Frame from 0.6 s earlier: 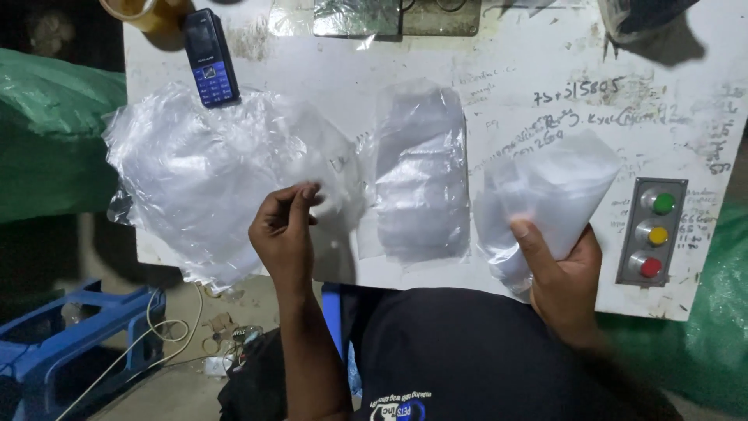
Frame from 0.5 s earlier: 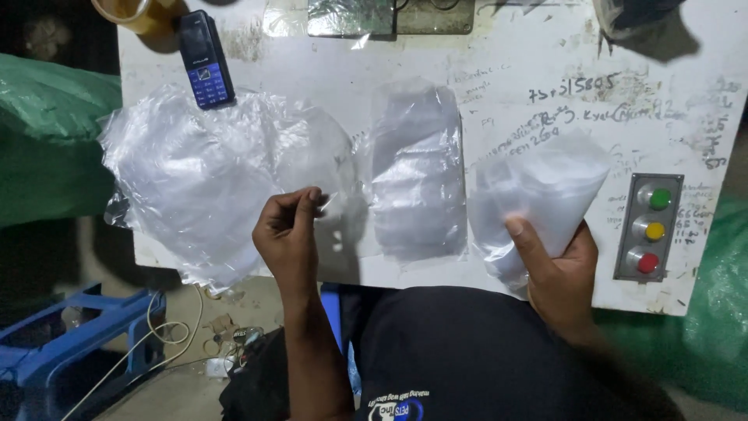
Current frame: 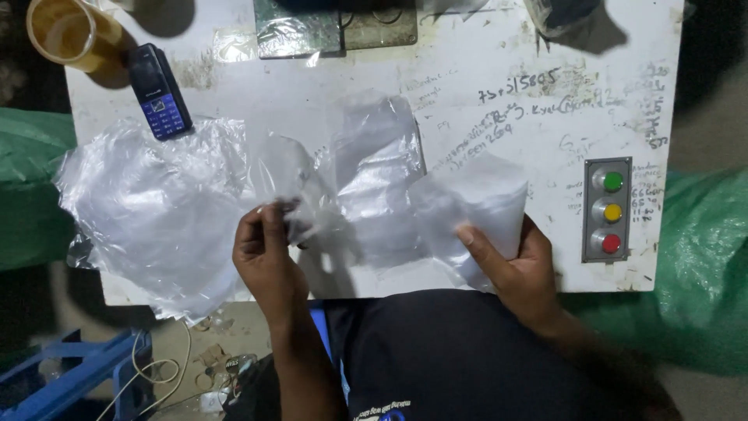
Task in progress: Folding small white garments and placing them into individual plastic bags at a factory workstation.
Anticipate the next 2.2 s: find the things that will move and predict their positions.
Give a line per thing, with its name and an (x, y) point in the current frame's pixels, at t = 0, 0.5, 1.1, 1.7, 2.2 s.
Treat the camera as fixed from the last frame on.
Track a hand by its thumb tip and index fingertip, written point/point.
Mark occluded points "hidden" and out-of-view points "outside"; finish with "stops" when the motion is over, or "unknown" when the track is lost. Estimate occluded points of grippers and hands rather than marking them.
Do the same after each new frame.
folded white garment: (473, 216) (422, 225) (423, 243) (438, 234) (436, 208)
clear plastic bag: (294, 189) (341, 186) (341, 196) (362, 203) (357, 194)
left hand: (279, 207)/(281, 215) (350, 200)/(366, 210) (387, 209)/(390, 207) (451, 235)/(455, 238) (444, 196)/(440, 189)
right hand: (459, 237)/(471, 215) (432, 246)/(436, 221) (444, 263)/(422, 223) (455, 238)/(441, 218) (464, 250)/(452, 224)

